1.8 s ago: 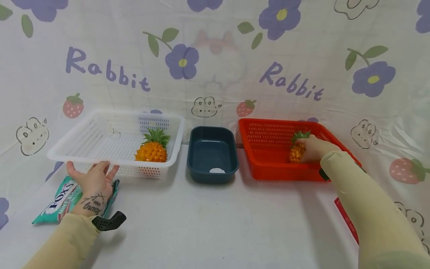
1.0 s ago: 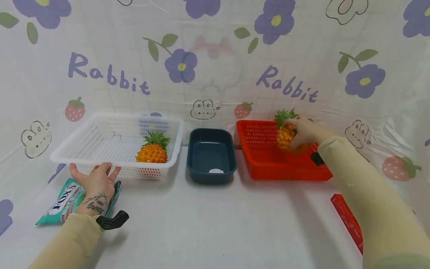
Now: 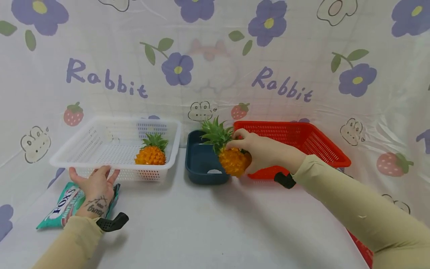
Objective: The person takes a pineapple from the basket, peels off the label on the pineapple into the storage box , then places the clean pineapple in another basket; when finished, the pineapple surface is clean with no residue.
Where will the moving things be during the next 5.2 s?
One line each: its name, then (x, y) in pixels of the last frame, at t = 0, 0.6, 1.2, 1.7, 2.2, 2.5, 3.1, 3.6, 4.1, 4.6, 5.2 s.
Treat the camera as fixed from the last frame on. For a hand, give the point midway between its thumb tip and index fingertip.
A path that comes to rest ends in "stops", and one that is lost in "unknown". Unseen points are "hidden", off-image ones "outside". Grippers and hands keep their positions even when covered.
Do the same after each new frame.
pineapple with green crown: (230, 156) (212, 204) (208, 224) (206, 226) (205, 223) (206, 224) (208, 212) (207, 197) stops
black and gold sticker label with white back: hidden hidden hidden hidden (217, 214) (218, 213) (219, 202) (218, 187) stops
left hand: (106, 161) (106, 161) (106, 161) (164, 171) (186, 201) (185, 202) (187, 197) (188, 184) stops
right hand: (236, 161) (226, 209) (222, 225) (220, 225) (218, 212) (225, 212) (223, 202) (223, 189) (226, 179) (221, 171) (220, 175)

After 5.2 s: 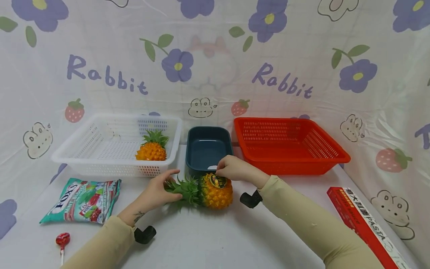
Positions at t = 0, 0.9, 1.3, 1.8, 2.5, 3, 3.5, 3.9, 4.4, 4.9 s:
black and gold sticker label with white back: (218, 181) (220, 179) (216, 166) (213, 149) (209, 164) stops
right hand: (220, 171) (221, 168) (217, 160) (218, 148) (224, 145) (243, 130) (288, 131) (308, 156) (297, 155) (297, 156)

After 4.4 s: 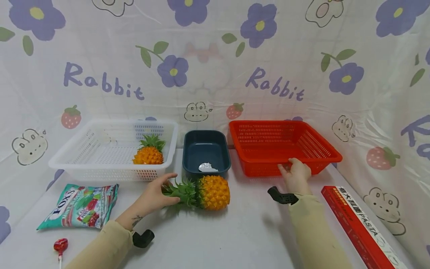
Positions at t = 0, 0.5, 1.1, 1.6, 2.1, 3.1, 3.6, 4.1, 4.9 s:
pineapple with green crown: (206, 193) (206, 193) (209, 193) (214, 193) (212, 197) (195, 212) (199, 207) (193, 208) (182, 210)
left hand: (186, 182) (187, 182) (211, 175) (226, 188) (221, 191) (197, 202) (216, 193) (204, 205) (195, 199)

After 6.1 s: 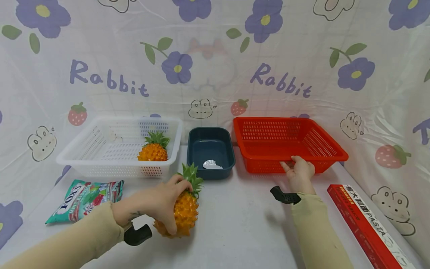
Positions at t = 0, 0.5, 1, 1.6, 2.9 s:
pineapple with green crown: (181, 210) (170, 169) (133, 123) (118, 136) (126, 151)
left hand: (192, 205) (181, 170) (148, 126) (135, 135) (154, 131)

